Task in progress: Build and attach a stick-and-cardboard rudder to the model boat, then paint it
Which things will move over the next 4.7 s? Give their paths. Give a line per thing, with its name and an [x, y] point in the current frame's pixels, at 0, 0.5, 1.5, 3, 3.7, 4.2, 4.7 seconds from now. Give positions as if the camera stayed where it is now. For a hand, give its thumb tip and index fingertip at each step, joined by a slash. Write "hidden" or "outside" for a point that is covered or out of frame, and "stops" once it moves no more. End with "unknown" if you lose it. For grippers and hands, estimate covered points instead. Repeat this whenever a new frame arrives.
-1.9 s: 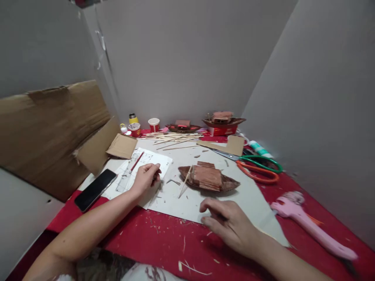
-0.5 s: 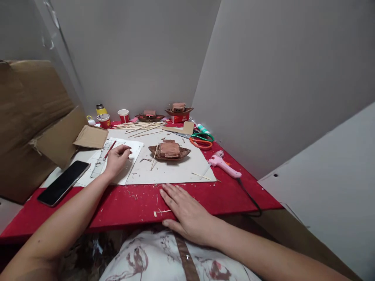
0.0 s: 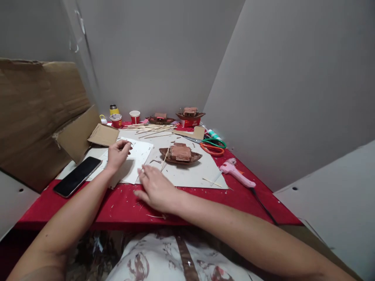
left hand: [131, 144]/[132, 146] [128, 144]/[129, 147] [108, 131]/[114, 138] [162, 153]/[170, 157] [167, 159]/[162, 166] [160, 154]/[160, 167] [167, 163]/[164, 168]
right hand: [132, 195]/[137, 171] [126, 210]/[133, 189] [119, 188]/[120, 171] [165, 162]/[162, 164] [166, 161]/[167, 169] [170, 155]/[171, 166] [168, 157]/[169, 167]

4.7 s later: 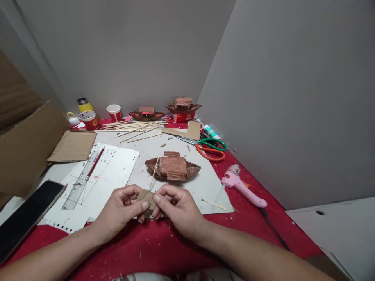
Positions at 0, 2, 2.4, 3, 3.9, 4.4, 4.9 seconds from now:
small cardboard rudder piece: [147, 201] [141, 184] [140, 186] [141, 189] [166, 217] [165, 214] [160, 214]
pink hot glue gun: [241, 186] [241, 186] [248, 182] [281, 212] [192, 189] [193, 194] [180, 208]
left hand: [152, 202]/[149, 205] [141, 184]/[137, 183] [141, 185]/[138, 183] [135, 192]/[140, 190] [147, 230]/[165, 220] [163, 216]/[160, 206] [163, 219]/[162, 212]
right hand: [152, 196]/[155, 203] [245, 194]/[246, 182] [256, 190]/[253, 180] [238, 213]/[231, 214] [167, 207]/[173, 208] [168, 206]/[172, 204] [160, 219]/[165, 216]

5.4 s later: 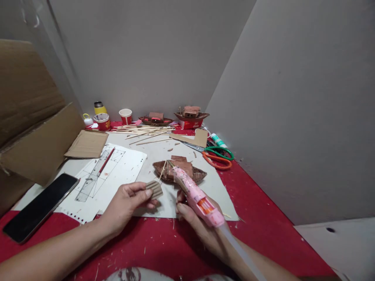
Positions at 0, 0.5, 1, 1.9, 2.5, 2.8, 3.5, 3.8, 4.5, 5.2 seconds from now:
small cardboard rudder piece: [154, 190] [146, 178] [147, 179] [147, 180] [148, 180] [149, 181] [146, 179] [145, 179] [145, 180] [145, 183]
pink hot glue gun: [198, 197] [177, 209] [171, 210] [174, 206] [176, 205] [176, 204] [209, 210] [250, 191] [236, 181] [236, 181]
left hand: [155, 191]/[158, 194] [146, 181]/[145, 179] [146, 182]/[143, 179] [147, 182]/[142, 179] [148, 184]/[143, 181] [148, 185]/[143, 181] [145, 182]/[141, 180] stops
right hand: [178, 206]/[180, 205] [167, 218]/[178, 221] [162, 222]/[172, 222] [164, 215]/[175, 219] [165, 215]/[174, 219] [165, 214]/[176, 219] [192, 215]/[193, 218] [239, 196]/[245, 200] [220, 200]/[215, 194] [177, 164]/[174, 167]

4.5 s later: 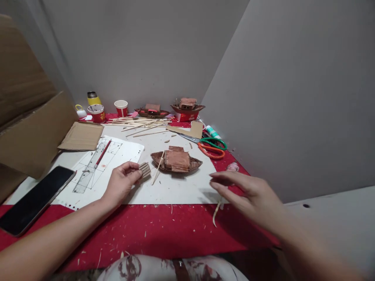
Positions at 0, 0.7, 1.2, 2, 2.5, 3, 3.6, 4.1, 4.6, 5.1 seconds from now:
small cardboard rudder piece: [144, 170] [144, 173] [156, 170] [153, 194] [145, 176] [144, 174] [150, 173] stops
left hand: [144, 172]/[140, 170] [143, 172]/[142, 170] [154, 177]/[149, 173] [158, 190]/[154, 190] [146, 172]/[143, 173] [146, 172]/[145, 175] [151, 174]/[150, 177] [152, 175]/[154, 177] [150, 178]/[155, 178] [152, 178]/[156, 174]
right hand: [216, 184]/[211, 179] [176, 153]/[173, 156] [161, 183]/[161, 179] [163, 193]/[160, 198] [177, 160]/[173, 162] [157, 174]/[161, 177] [154, 173]/[159, 174] stops

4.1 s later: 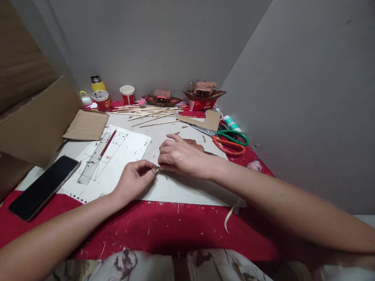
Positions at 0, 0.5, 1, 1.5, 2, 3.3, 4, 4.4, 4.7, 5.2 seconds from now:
small cardboard rudder piece: [155, 169] [154, 171] [152, 170] [151, 171] [154, 170] [153, 172] [155, 174] [155, 174] [155, 174] [151, 156]
left hand: [158, 170]/[159, 172] [155, 174]/[160, 173] [157, 173]/[162, 169] [156, 174]/[161, 171] [158, 173]/[162, 173] [153, 163]/[154, 164] [130, 180]/[137, 170] [143, 156]/[143, 153] [158, 152]/[160, 147] [125, 140]/[133, 139]
right hand: [159, 167]/[165, 168] [159, 167]/[165, 169] [160, 167]/[165, 167] [160, 168]/[165, 168] [160, 168]/[164, 168] [199, 144]/[196, 143] [217, 153]/[212, 152] [216, 157]/[213, 152] [210, 156]/[205, 158] [209, 155]/[208, 155]

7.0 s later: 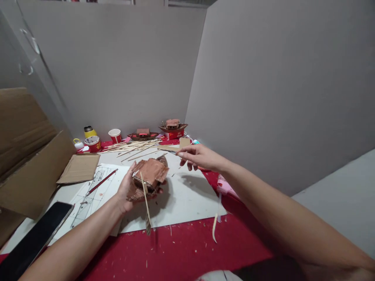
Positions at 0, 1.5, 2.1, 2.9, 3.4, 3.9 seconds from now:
brown model boat: [150, 176] [134, 172] [131, 171] [141, 173] [148, 177] hidden
small cardboard rudder piece: [148, 226] [148, 193] [146, 187] [157, 193] [161, 202] hidden
left hand: [139, 161]/[159, 169] [123, 164]/[136, 162] [123, 163]/[131, 160] [136, 169]/[143, 164] [141, 173]/[146, 171] unknown
right hand: [176, 156]/[176, 158] [177, 181]/[183, 190] [168, 181]/[178, 190] [173, 175]/[174, 178] [161, 166]/[159, 169] [161, 166]/[160, 168]

